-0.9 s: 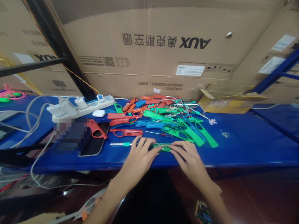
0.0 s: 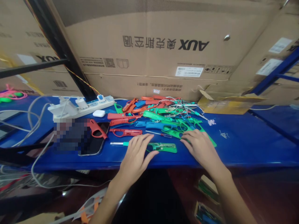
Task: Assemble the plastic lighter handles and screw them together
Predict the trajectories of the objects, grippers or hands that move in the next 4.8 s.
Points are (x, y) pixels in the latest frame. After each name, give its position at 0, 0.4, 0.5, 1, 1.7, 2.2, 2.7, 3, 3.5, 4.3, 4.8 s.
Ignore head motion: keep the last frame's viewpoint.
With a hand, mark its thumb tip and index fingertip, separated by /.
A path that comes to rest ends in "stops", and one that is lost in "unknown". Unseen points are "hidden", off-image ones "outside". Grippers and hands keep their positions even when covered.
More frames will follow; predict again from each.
green lighter body with metal tube: (150, 146) (150, 146) (150, 146) (150, 146) (149, 147) (149, 146) (148, 147) (148, 147) (148, 147) (160, 140) (156, 152)
green plastic handle cover: (177, 124) (175, 123) (175, 122) (171, 107) (164, 141) (160, 145) (158, 145) (158, 144) (157, 144) (165, 145) (156, 168)
left hand: (155, 151)/(154, 136) (151, 147)/(151, 135) (150, 146)/(150, 134) (149, 144)/(149, 134) (144, 144)/(149, 137) (142, 146)/(146, 142) (142, 144)/(146, 142) (142, 145)/(146, 142) (141, 144)/(145, 143) (143, 148)/(135, 130) (154, 145)/(164, 152)
right hand: (181, 137)/(181, 139) (174, 124)/(172, 124) (174, 125)/(172, 125) (173, 112)/(172, 111) (172, 144)/(174, 126) (169, 150)/(166, 144) (169, 150)/(165, 144) (169, 150)/(165, 144) (169, 150)/(164, 143) (160, 150)/(163, 152) (154, 178)/(154, 168)

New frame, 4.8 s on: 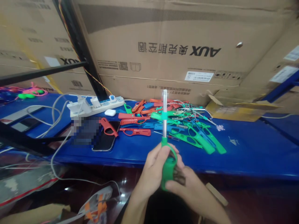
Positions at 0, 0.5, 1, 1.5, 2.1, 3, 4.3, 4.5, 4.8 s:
green lighter body with metal tube: (166, 152) (177, 160) (171, 160) (188, 168) (194, 168) (171, 141) (141, 127) stops
green plastic handle cover: (168, 167) (174, 174) (169, 165) (178, 173) (184, 173) (172, 153) (146, 135) (148, 134) (148, 135)
left hand: (166, 145)/(175, 153) (182, 160)/(182, 173) (177, 163)/(177, 174) (181, 186)/(179, 186) (188, 187)/(189, 182) (173, 155)/(183, 161) (151, 125)/(152, 128) (154, 126)/(154, 129) (153, 126)/(153, 128)
right hand: (164, 177)/(163, 168) (197, 132)/(185, 123) (178, 153)/(176, 147) (200, 160)/(192, 160) (237, 158)/(211, 158) (219, 150)/(186, 137) (243, 144)/(244, 150) unknown

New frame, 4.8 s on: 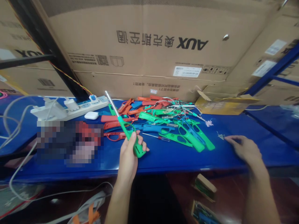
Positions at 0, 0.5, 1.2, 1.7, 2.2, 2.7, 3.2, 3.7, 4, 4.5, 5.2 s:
green lighter body with metal tube: (128, 133) (128, 132) (120, 133) (123, 133) (123, 133) (122, 133) (126, 132) (124, 131) (123, 131) (120, 134) (120, 134)
tiny metal screw: (225, 138) (185, 135) (146, 144) (147, 146) (147, 145) (148, 144) (150, 143) (150, 142) (147, 143) stops
left hand: (139, 131)/(140, 132) (134, 133)/(139, 130) (127, 133)/(133, 129) (131, 134)/(135, 127) (131, 134)/(136, 128) (131, 134)/(135, 127) (134, 135)/(136, 127) (132, 135)/(136, 128) (133, 136)/(139, 131) (132, 135)/(133, 128) (131, 133)/(132, 127)
right hand: (224, 136)/(229, 138) (188, 137)/(186, 134) (149, 144)/(146, 147) (148, 146)/(146, 150) (148, 145)/(146, 150) (151, 144)/(148, 147) (152, 143)/(149, 145) (154, 143)/(149, 145) (150, 145)/(146, 146) (146, 149)/(144, 141) (163, 140)/(163, 135)

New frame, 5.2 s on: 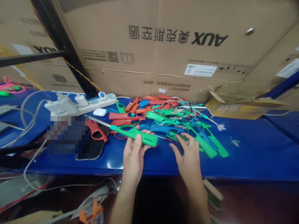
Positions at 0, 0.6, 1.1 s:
green lighter body with metal tube: (128, 133) (130, 130) (135, 130)
small screwdriver with red translucent handle: (167, 139) (185, 139) (173, 145)
tiny metal screw: (154, 144) (149, 149) (145, 152)
left hand: (140, 133)/(140, 127) (138, 132)/(145, 134) (135, 132)/(146, 139)
right hand: (171, 142)/(171, 137) (196, 135)/(193, 135) (188, 139)/(183, 138)

